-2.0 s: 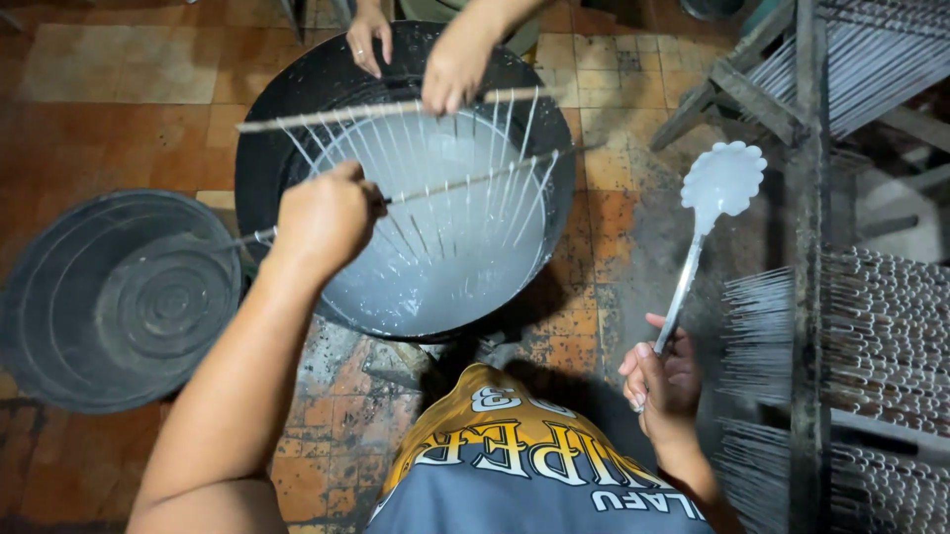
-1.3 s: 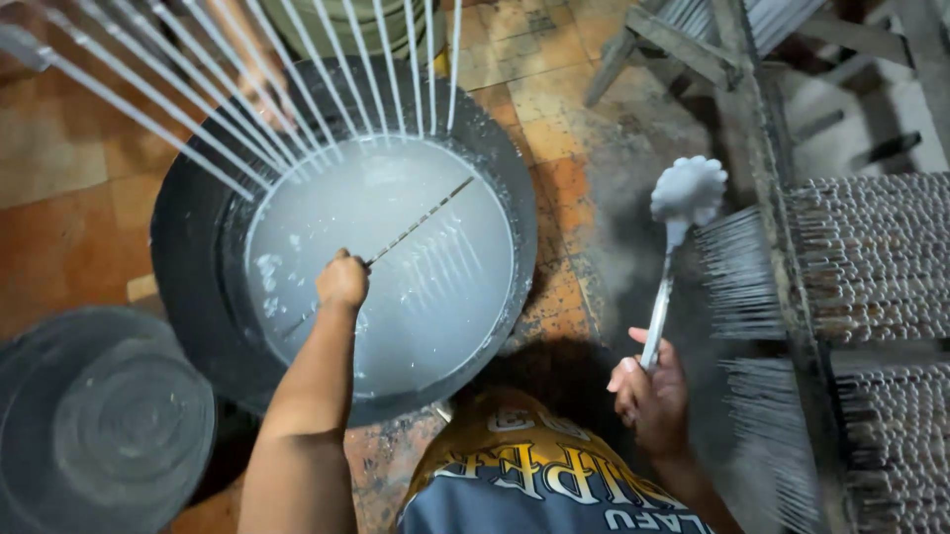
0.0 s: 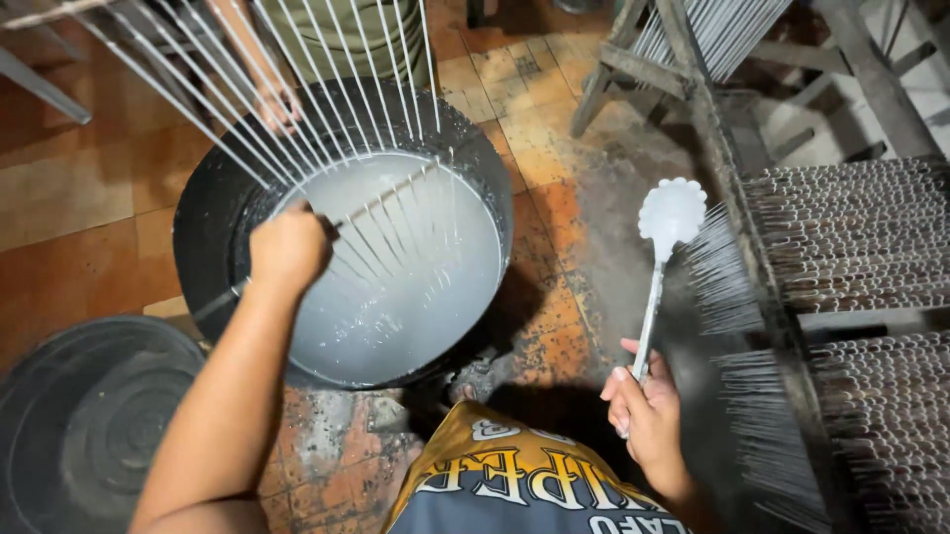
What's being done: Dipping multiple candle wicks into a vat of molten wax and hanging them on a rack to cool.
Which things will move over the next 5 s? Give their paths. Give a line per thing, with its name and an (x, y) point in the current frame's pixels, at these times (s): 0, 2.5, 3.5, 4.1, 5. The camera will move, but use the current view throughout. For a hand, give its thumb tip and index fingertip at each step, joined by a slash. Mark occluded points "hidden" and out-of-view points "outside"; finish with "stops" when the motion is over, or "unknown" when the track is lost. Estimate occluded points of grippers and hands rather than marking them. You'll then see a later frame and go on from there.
wax-coated scalloped ladle: (656, 289) outside outside outside outside
thin dark stick with hanging wicks: (338, 225) outside hidden outside outside
left hand: (328, 232)/(317, 234) outside unknown
right hand: (618, 371)/(622, 345) outside outside outside outside

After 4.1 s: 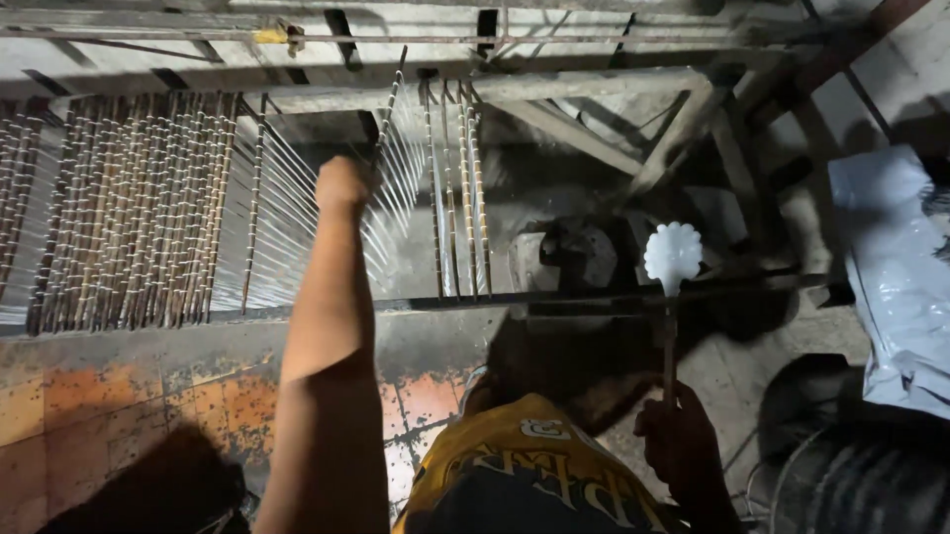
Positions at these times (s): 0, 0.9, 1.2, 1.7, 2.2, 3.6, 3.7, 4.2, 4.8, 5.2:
wax-coated scalloped ladle: (671, 322) (673, 323) (675, 326) (678, 325) (675, 326) outside outside outside outside outside
thin dark stick with hanging wicks: (376, 156) (411, 189) (415, 190) (416, 190) (416, 191) (388, 278) (388, 278) hidden hidden hidden
left hand: (370, 181)/(360, 181) (418, 203)/(403, 210) (423, 204)/(412, 208) (423, 210)/(411, 214) (424, 210)/(411, 217) outside outside outside outside outside
right hand: (663, 403)/(656, 382) (649, 402)/(649, 375) (647, 404)/(650, 376) (653, 401)/(652, 377) (650, 399)/(649, 377) outside outside outside outside outside

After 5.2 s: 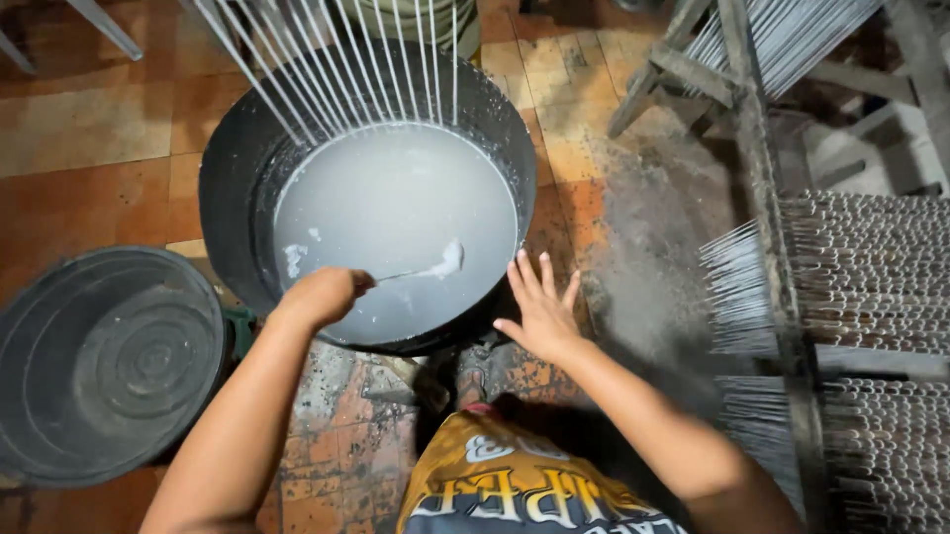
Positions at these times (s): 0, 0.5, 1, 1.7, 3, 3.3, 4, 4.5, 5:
wax-coated scalloped ladle: (398, 277) (458, 235) (376, 185) (414, 247) (382, 274) (427, 307) (263, 273) (272, 324) (292, 330)
left hand: (362, 289)/(368, 290) (433, 234)/(436, 242) (369, 204)/(373, 204) (395, 261)/(395, 263) (346, 290)/(353, 290) (393, 308)/(397, 312) (237, 280)/(239, 290) (281, 382)/(270, 353) (307, 383)/(296, 351)
right hand: (498, 323)/(512, 266) (510, 326)/(504, 276) (513, 337)/(503, 276) (511, 332)/(508, 278) (508, 335)/(510, 278) (508, 338)/(511, 281) (506, 333)/(514, 275) (562, 438)/(559, 384) (565, 508)/(561, 458)

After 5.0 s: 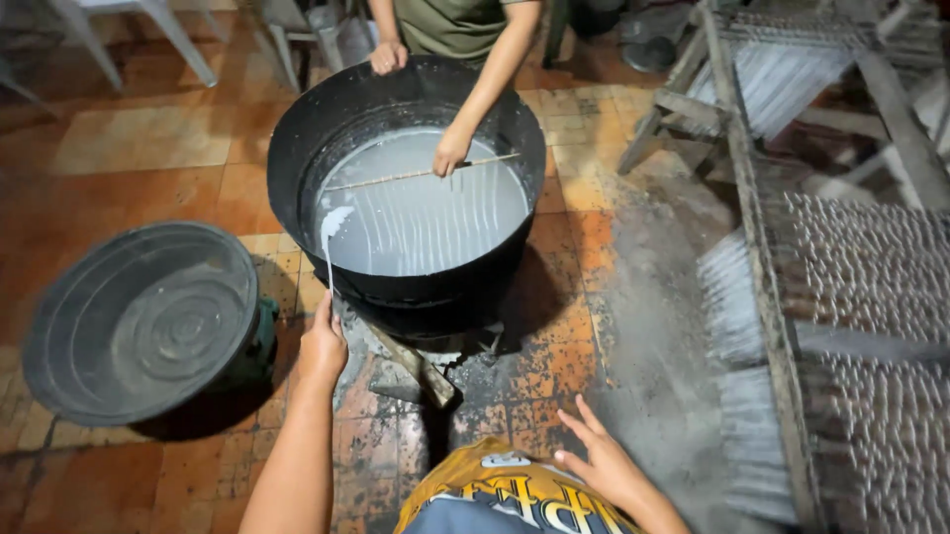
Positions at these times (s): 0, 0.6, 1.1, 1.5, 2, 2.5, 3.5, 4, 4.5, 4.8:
wax-coated scalloped ladle: (328, 270) (482, 325) outside outside outside outside outside outside outside outside
light wooden stick with hanging wicks: hidden hidden hidden outside outside outside outside outside outside (622, 385)
left hand: (336, 317)/(329, 292) (444, 373)/(458, 377) outside outside (818, 514)/(805, 505) (812, 522)/(796, 500) (834, 504)/(817, 494) outside (605, 412)/(601, 395) (350, 337)/(361, 318)
right hand: (558, 453)/(557, 411) (476, 452)/(479, 420) outside outside outside outside outside outside outside outside

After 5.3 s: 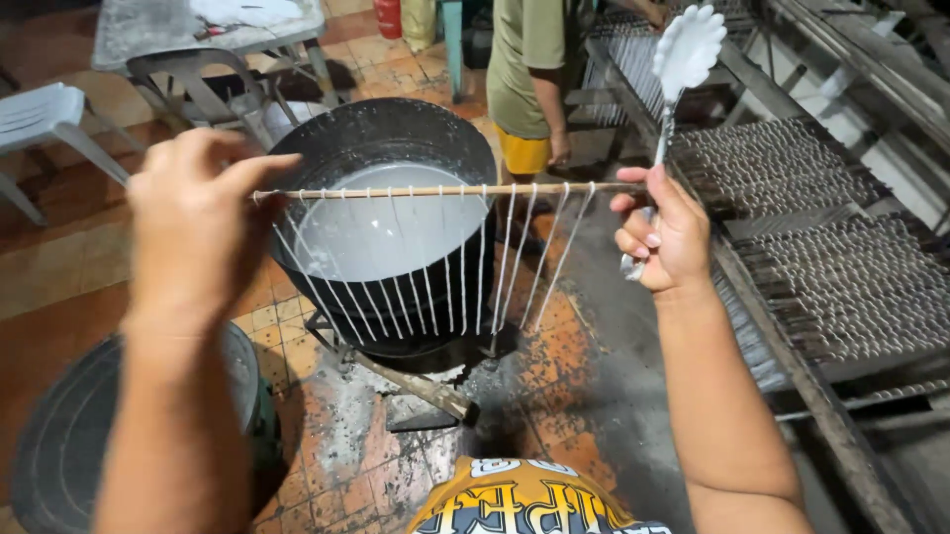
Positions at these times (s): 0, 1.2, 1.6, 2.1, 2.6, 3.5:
wax-coated scalloped ladle: (663, 141) (604, 38) (589, 32) (522, 16) outside outside
light wooden stick with hanging wicks: (445, 190) (416, 121) (411, 113) (342, 118) (293, 81) (270, 67)
left hand: (294, 197)/(293, 165) (457, 106)/(456, 106) (414, 86)/(413, 86) (291, 62)/(293, 40) (224, 72)/(222, 80) (215, 99)/(206, 101)
right hand: (661, 168)/(625, 173) (594, 67)/(564, 80) (581, 57)/(554, 71) (521, 38)/(498, 51) (461, 9)/(441, 25) outside/(404, 2)

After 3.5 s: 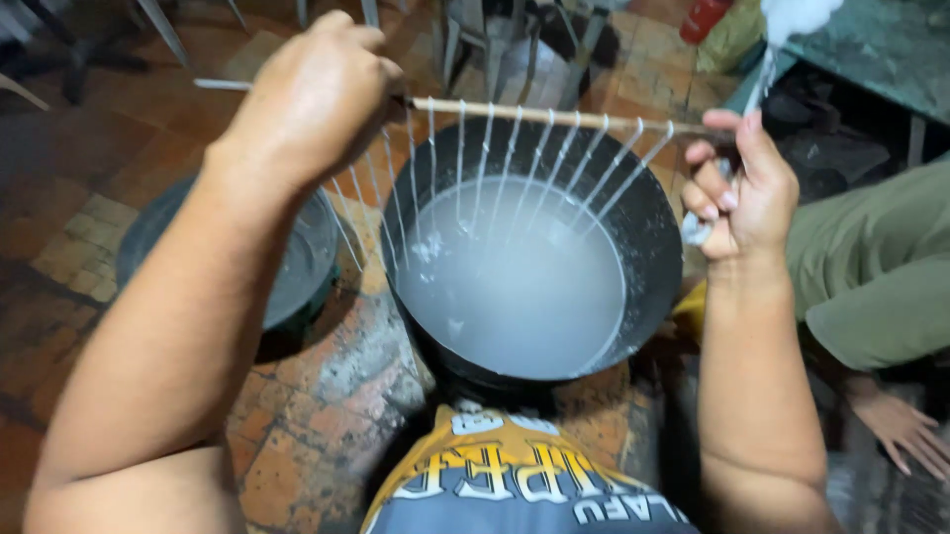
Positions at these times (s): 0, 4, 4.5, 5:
wax-coated scalloped ladle: (757, 92) (576, 369) (728, 517) outside
right hand: (756, 117)/(710, 117) (578, 441)/(584, 408) outside outside

